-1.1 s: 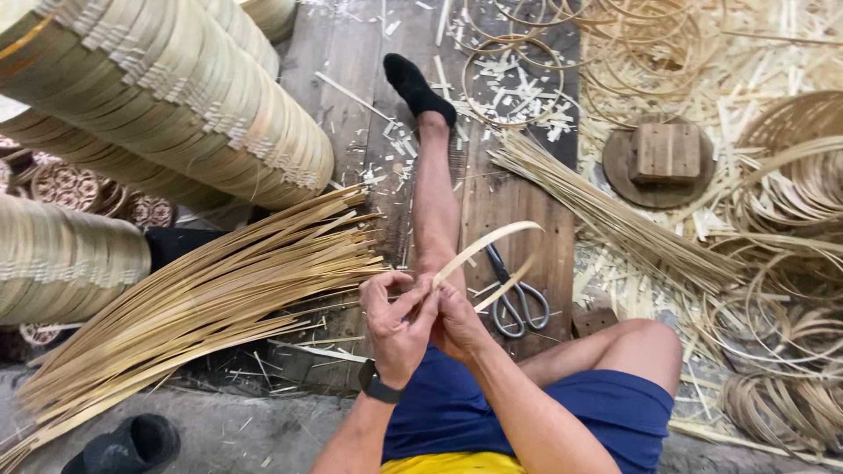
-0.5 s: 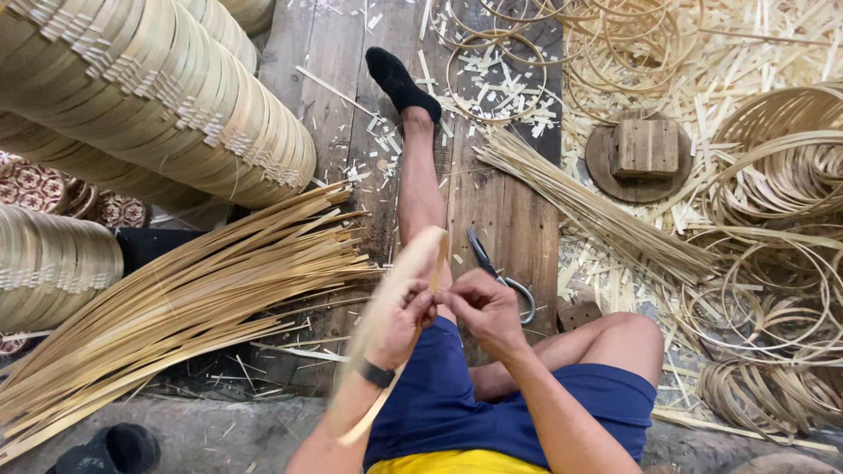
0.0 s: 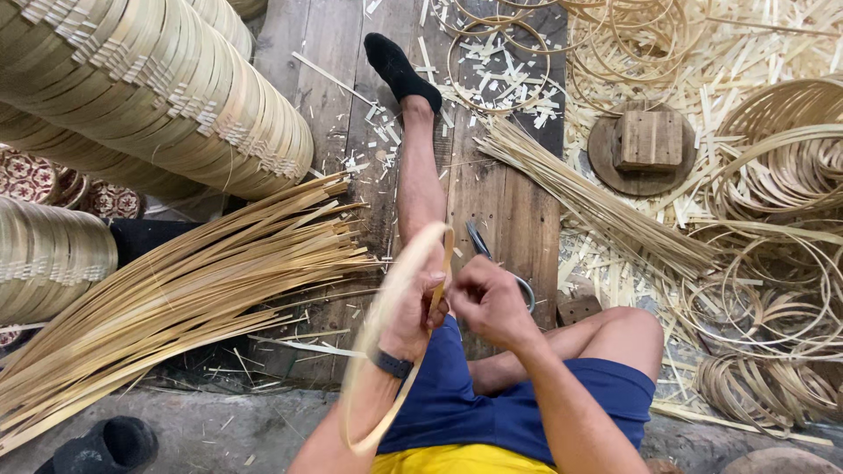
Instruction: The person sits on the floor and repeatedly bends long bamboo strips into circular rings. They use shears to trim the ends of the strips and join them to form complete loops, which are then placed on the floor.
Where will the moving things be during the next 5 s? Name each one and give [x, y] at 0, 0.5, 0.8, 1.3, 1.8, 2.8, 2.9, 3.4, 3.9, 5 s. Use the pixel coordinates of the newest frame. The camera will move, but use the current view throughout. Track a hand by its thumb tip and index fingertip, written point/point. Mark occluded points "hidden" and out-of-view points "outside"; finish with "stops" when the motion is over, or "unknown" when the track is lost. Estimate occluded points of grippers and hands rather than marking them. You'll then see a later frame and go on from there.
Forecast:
bamboo strip ring: [396, 337] [488, 265] [535, 317] [466, 217] [449, 211] [422, 238] [415, 227] [528, 346] [534, 369] hidden
metal shears: [494, 266] [494, 266] [494, 266] [494, 266] [513, 309] [505, 288] [505, 277] [499, 244] stops
thin bamboo binding sliver: [447, 237] [459, 245] [466, 250] [477, 256] [501, 224] hidden hidden [454, 227] stops
left hand: [437, 275]/[444, 282] [435, 252]/[430, 249] [497, 286]/[501, 274] [432, 238]/[439, 233] [435, 236]/[435, 229] [386, 243]/[389, 240] [369, 240]/[371, 242] [465, 280]/[470, 292] [473, 252]/[472, 301] [359, 259]/[365, 262]
right hand: [449, 292]/[457, 289] [548, 285]/[525, 290] [496, 309]/[502, 328] [524, 286]/[533, 284] [504, 327]/[509, 318] [498, 315]/[520, 306] [499, 309]/[521, 295] [514, 298]/[528, 272] [483, 301]/[490, 296] [530, 219]/[523, 211]

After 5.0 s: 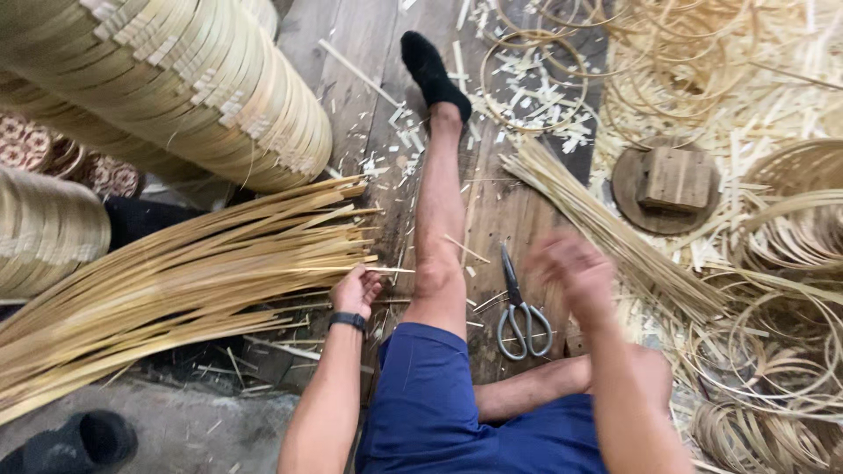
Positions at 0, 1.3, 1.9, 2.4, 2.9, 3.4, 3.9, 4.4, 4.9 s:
bamboo strip ring: [283, 274] [425, 321] [434, 329] [442, 332] [484, 301] [420, 224] [484, 232] [526, 246] [559, 312]
thin bamboo binding sliver: [466, 249] [466, 249] [466, 249] [466, 249] [466, 249] [465, 248] [512, 276] [523, 299] hidden
left hand: [362, 261]/[367, 265] [387, 269]/[398, 275] [447, 303]/[442, 312] [458, 319]/[458, 334] [438, 286]/[453, 298] [348, 257]/[366, 259] [444, 257]/[462, 260] [486, 284]/[500, 280] [509, 333]/[517, 341]
right hand: [551, 252]/[544, 241] [495, 295]/[470, 288] [498, 318]/[473, 309] [503, 328]/[494, 311] [563, 256]/[545, 277] [465, 257]/[470, 246] [532, 285]/[532, 278] [540, 309]/[543, 309] [521, 298]/[526, 301]

